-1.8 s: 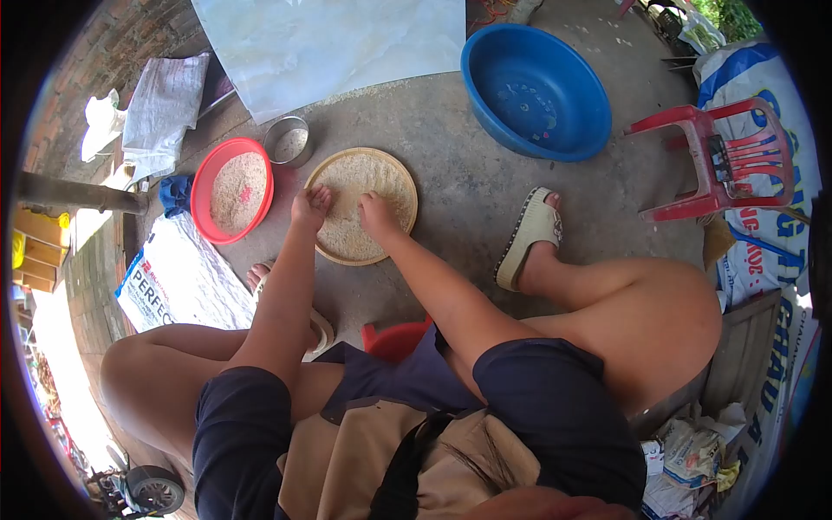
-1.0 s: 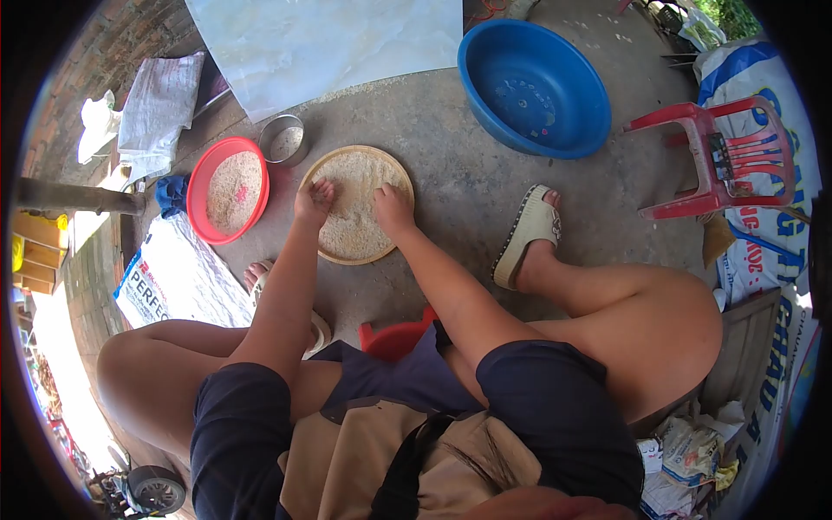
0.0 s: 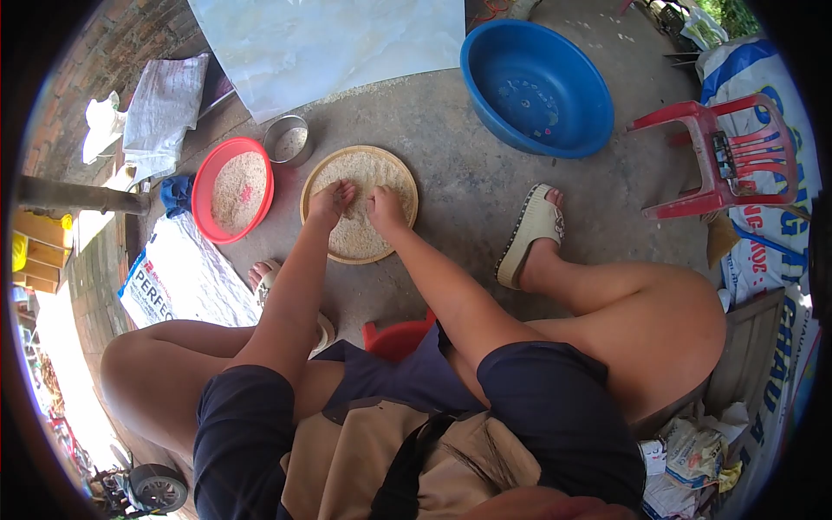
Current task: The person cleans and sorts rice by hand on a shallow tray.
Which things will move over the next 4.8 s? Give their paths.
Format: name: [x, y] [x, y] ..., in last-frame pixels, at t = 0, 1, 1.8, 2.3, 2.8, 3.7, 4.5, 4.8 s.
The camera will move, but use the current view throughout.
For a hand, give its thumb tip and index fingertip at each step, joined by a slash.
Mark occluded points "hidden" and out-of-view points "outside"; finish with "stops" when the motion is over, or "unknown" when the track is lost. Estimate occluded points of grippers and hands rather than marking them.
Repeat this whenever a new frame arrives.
left hand: [339, 179]/[347, 180] [329, 181]/[341, 176] [330, 180]/[341, 176] [338, 183]/[345, 179] [347, 176]/[356, 175] [352, 167]/[360, 166] [311, 143]/[316, 141] [342, 176]/[357, 178]
right hand: [373, 199]/[371, 197] [388, 195]/[387, 190] [364, 231]/[367, 220] [378, 210]/[377, 207] [348, 193]/[347, 179] [370, 204]/[376, 181] [365, 216]/[367, 192] [365, 211]/[365, 207]

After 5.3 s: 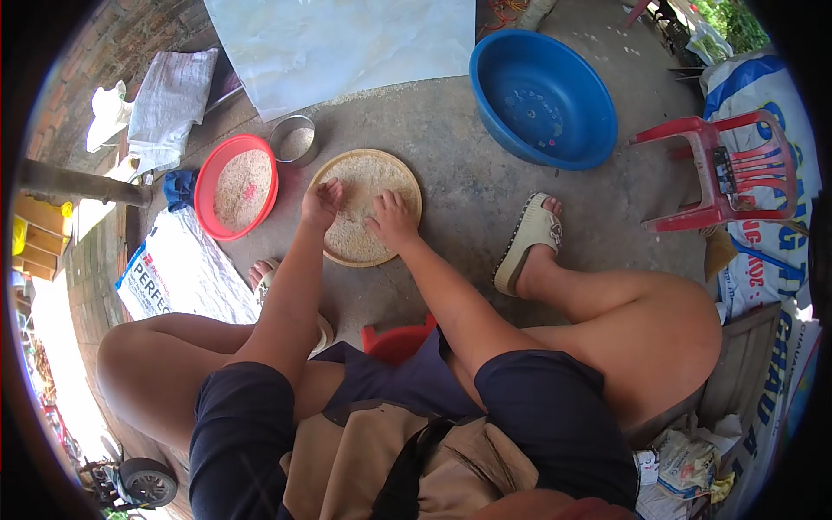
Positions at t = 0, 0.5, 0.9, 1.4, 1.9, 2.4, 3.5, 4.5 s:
left hand: [322, 183]/[335, 179] [342, 181]/[355, 180] [321, 183]/[335, 179] [329, 172]/[344, 171] [339, 177]/[354, 177] [320, 181]/[334, 180] [338, 181]/[351, 181] [334, 181]/[341, 175]
right hand: [374, 209]/[379, 201] [339, 201]/[343, 194] [376, 198]/[381, 194] [371, 202]/[372, 190] [336, 196]/[338, 187] [374, 208]/[376, 203] [365, 196]/[366, 194] [380, 209]/[379, 207]

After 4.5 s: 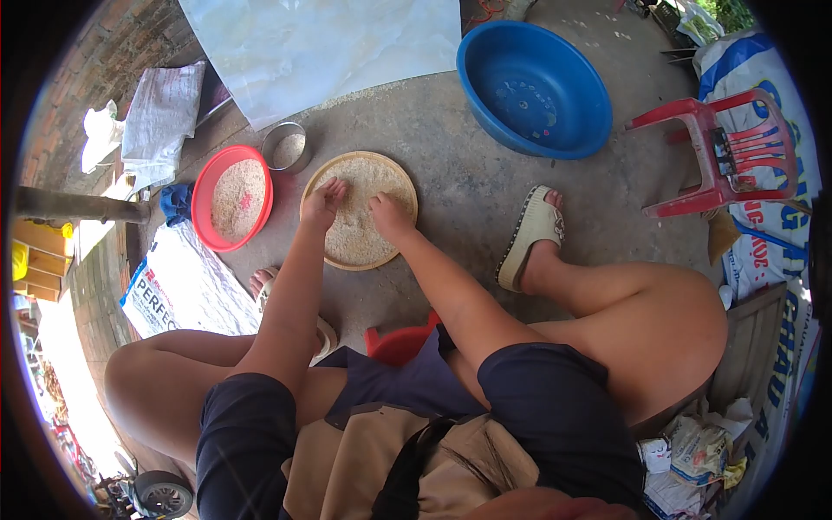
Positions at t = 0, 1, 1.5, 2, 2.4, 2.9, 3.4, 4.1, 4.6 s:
right hand: [376, 211]/[375, 208] [354, 176]/[355, 174] [338, 180]/[336, 176] [365, 220]/[368, 208] [368, 221]/[366, 219] [356, 183]/[358, 180] [348, 196]/[348, 189] [371, 218]/[368, 214] [344, 190]/[343, 189]

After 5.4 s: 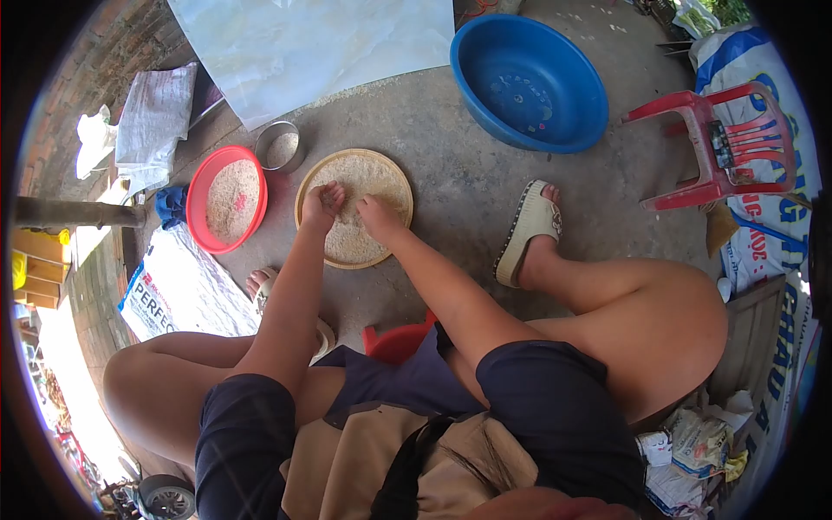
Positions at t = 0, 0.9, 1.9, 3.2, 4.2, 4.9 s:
left hand: [323, 186]/[333, 183] [320, 187]/[329, 183] [317, 185]/[327, 182] [270, 127]/[272, 127] [308, 148]/[319, 146] [327, 183]/[342, 181]
right hand: [366, 215]/[363, 212] [367, 217]/[370, 212] [368, 218]/[372, 194] [360, 199]/[373, 172] [357, 206]/[364, 179] [355, 208]/[353, 203]

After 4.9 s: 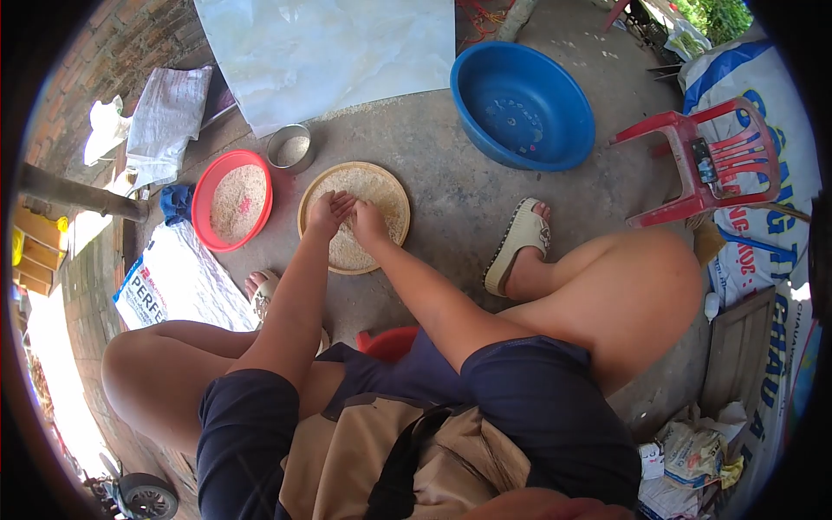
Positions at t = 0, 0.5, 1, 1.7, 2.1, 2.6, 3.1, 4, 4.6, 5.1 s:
left hand: [330, 192]/[345, 190] [323, 187]/[336, 181] [318, 194]/[332, 189] [346, 187]/[361, 187] [320, 196]/[331, 192] [335, 196]/[347, 193] [329, 193]/[340, 190] [335, 190]/[347, 188] [329, 196]/[340, 194] [327, 197]/[337, 193]
right hand: [356, 216]/[354, 212] [362, 217]/[371, 200] [366, 238]/[366, 225] [348, 202]/[352, 193] [369, 232]/[372, 219] [359, 209]/[359, 206] [373, 225]/[378, 211] [361, 219]/[365, 210] [366, 212]/[364, 209] [375, 220]/[377, 212]

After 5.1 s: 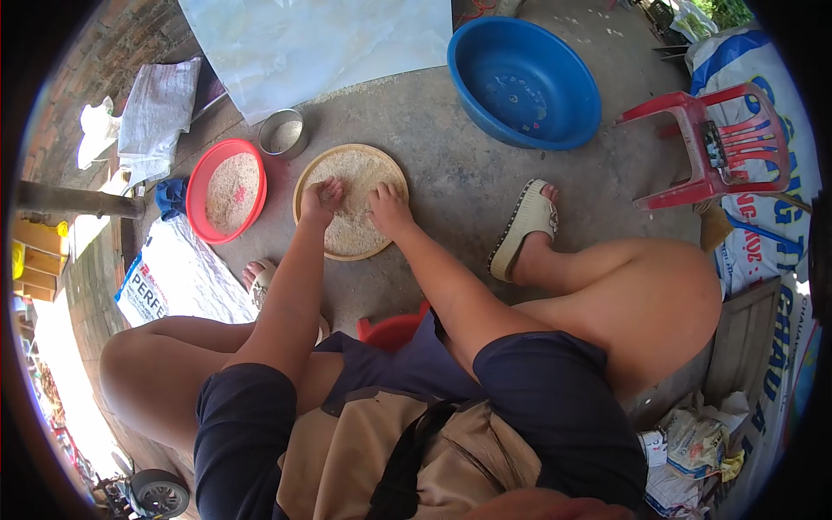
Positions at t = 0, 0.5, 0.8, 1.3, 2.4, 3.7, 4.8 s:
small handful of picked rice grains: [325, 195] [331, 197] [330, 196] [322, 184] [292, 124] hidden hidden
left hand: [322, 182]/[332, 177] [328, 185]/[336, 179] [331, 183]/[339, 179] [318, 167]/[327, 164] [286, 106]/[292, 108] [326, 173]/[338, 171] [312, 178]/[326, 173]
right hand: [371, 204]/[373, 196] [374, 204]/[372, 199] [343, 186]/[340, 184] [372, 200]/[376, 173] [358, 192]/[374, 164] [357, 216]/[358, 206] [361, 226]/[361, 215]

